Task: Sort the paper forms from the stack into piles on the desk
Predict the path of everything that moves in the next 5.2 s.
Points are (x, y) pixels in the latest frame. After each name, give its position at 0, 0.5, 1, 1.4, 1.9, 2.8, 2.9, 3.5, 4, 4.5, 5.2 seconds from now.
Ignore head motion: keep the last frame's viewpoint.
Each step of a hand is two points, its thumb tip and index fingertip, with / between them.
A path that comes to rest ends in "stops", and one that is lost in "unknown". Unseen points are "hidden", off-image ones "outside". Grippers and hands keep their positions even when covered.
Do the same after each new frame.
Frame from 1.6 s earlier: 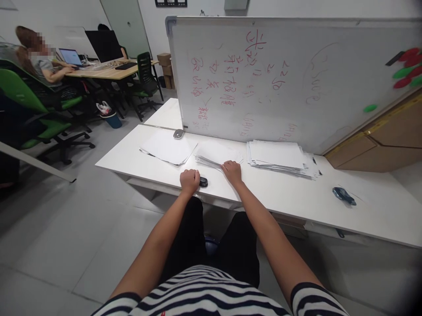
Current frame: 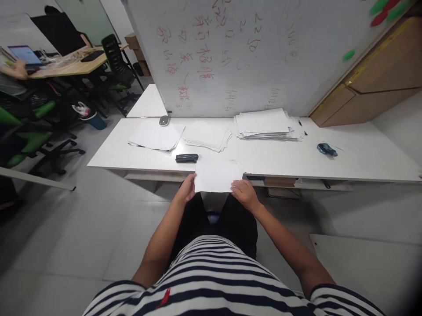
set of white paper forms: (218, 176) (226, 180) (240, 183) (236, 185) (237, 183) (258, 194) (255, 192) (230, 176) (224, 156) (231, 169) (213, 177)
white paper sheet: hidden hidden (228, 148) (208, 132) (208, 132) hidden hidden hidden hidden hidden hidden
white paper sheet: hidden hidden hidden hidden (222, 151) (208, 133) stops
left hand: (197, 173)/(203, 175) (208, 181)/(206, 180) (213, 155)/(211, 157) (215, 160)/(215, 164) (216, 159)/(214, 163) (192, 120)/(186, 125) (194, 124)/(187, 124) (206, 175)/(202, 170) (205, 161)/(205, 160) (193, 156)/(193, 152) (186, 151)/(187, 159)
right hand: (232, 192)/(230, 191) (243, 189)/(242, 187) (255, 195)/(253, 192) (251, 195)/(249, 192) (253, 196)/(251, 193) (269, 208)/(266, 204) (267, 205)/(264, 202) (246, 181)/(244, 180) (239, 165)/(239, 162) (243, 180)/(242, 180) (227, 185)/(226, 182)

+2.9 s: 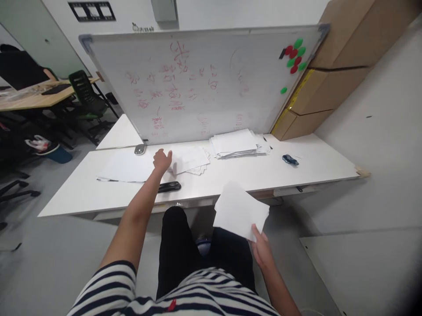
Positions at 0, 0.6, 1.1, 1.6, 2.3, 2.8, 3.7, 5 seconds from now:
set of white paper forms: (240, 212) (213, 200) (204, 181) (213, 192) (197, 204) (194, 207) (194, 206) (232, 141)
left hand: (171, 152)/(164, 151) (188, 205)/(184, 198) (186, 189)/(186, 188) (172, 187)/(172, 182) (165, 180)/(167, 189) (172, 172)/(173, 174) (156, 171)/(165, 171) (160, 180)/(166, 186)
right hand: (253, 225)/(250, 221) (229, 204)/(228, 202) (219, 188)/(220, 184) (226, 203)/(226, 202) (211, 210)/(211, 207) (211, 212)/(209, 211) (209, 214)/(207, 213) (247, 143)/(248, 143)

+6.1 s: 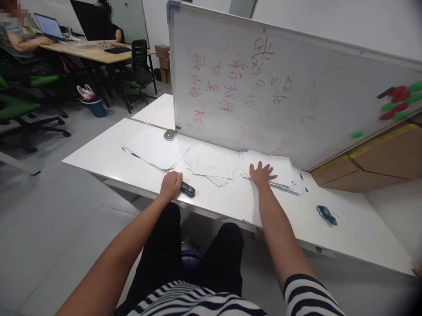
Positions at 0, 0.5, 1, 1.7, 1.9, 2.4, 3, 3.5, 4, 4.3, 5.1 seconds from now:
set of white paper forms: hidden hidden hidden (202, 166) (207, 163) (211, 163) (212, 165) (212, 160) (215, 164) (214, 164) (211, 164)
right hand: (252, 165)/(261, 163) (251, 167)/(259, 165) (221, 163)/(226, 154) (203, 171)/(205, 171) (209, 168)/(208, 168) (210, 167)/(212, 163) (207, 171)/(211, 165) (212, 166)/(216, 159) (210, 175)/(212, 167) (209, 174)/(208, 166) (216, 177)/(214, 172)

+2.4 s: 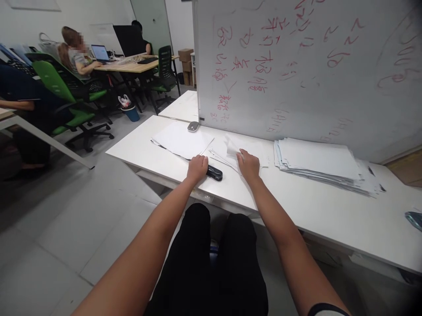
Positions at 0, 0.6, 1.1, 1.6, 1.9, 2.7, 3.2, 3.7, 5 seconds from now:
set of white paper forms: (239, 150) (240, 153) (240, 148) (243, 152) (243, 152) (240, 150) (245, 206) (250, 212) (265, 190)
left hand: (206, 158)/(207, 165) (206, 158)/(206, 165) (206, 157)/(206, 165) (206, 157)/(207, 164) (205, 157)/(207, 164) (205, 157)/(206, 165) (208, 194)/(209, 189) (228, 211)/(223, 209) (239, 190)/(235, 185)
right hand: (239, 155)/(240, 150) (235, 160)/(238, 154) (241, 154)/(245, 147) (238, 164)/(240, 156) (237, 163)/(235, 155) (247, 165)/(244, 160) (263, 232)/(253, 223) (267, 235)/(277, 216) (288, 209)/(284, 203)

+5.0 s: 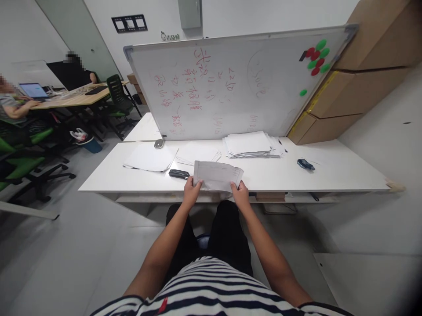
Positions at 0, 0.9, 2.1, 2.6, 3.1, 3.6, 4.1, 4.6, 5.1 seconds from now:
black stapler: (179, 174) (185, 176) (187, 178) (188, 178) (188, 177) (188, 178) stops
set of white paper forms: (218, 176) (211, 197) (210, 196) (205, 195) (206, 197) (212, 196) (237, 191) (245, 142) (247, 143)
left hand: (201, 181)/(199, 179) (184, 167)/(184, 175) (184, 168)/(187, 177) (190, 172)/(188, 177) (193, 177)/(190, 178) (184, 170)/(185, 178) stops
right hand: (232, 182)/(232, 180) (227, 204)/(225, 200) (222, 203)/(222, 198) (217, 201)/(217, 197) (217, 203)/(217, 199) (225, 205)/(223, 204) (252, 198)/(250, 196) (252, 136)/(256, 135) (200, 167)/(202, 159)

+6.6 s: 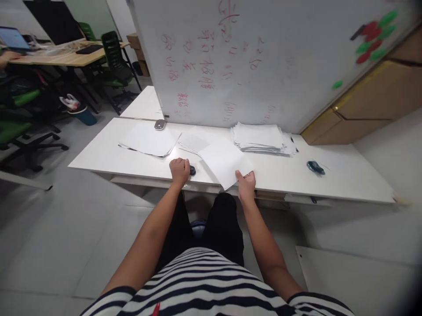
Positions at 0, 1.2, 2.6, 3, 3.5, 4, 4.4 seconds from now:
black stapler: (191, 170) (181, 166) (187, 167) stops
set of white paper forms: (226, 162) (224, 166) (213, 187) (210, 189) (205, 189) (206, 188) (212, 188)
left hand: (187, 161)/(189, 167) (205, 169)/(205, 164) (193, 172)/(190, 165) (193, 172)/(190, 165) (195, 151)/(192, 152) (199, 152)/(193, 145) (182, 155)/(185, 158)
right hand: (239, 170)/(244, 164) (254, 173)/(251, 165) (230, 193)/(227, 189) (227, 195)/(225, 191) (222, 194)/(220, 191) (220, 196)/(219, 193) (229, 196)/(227, 197)

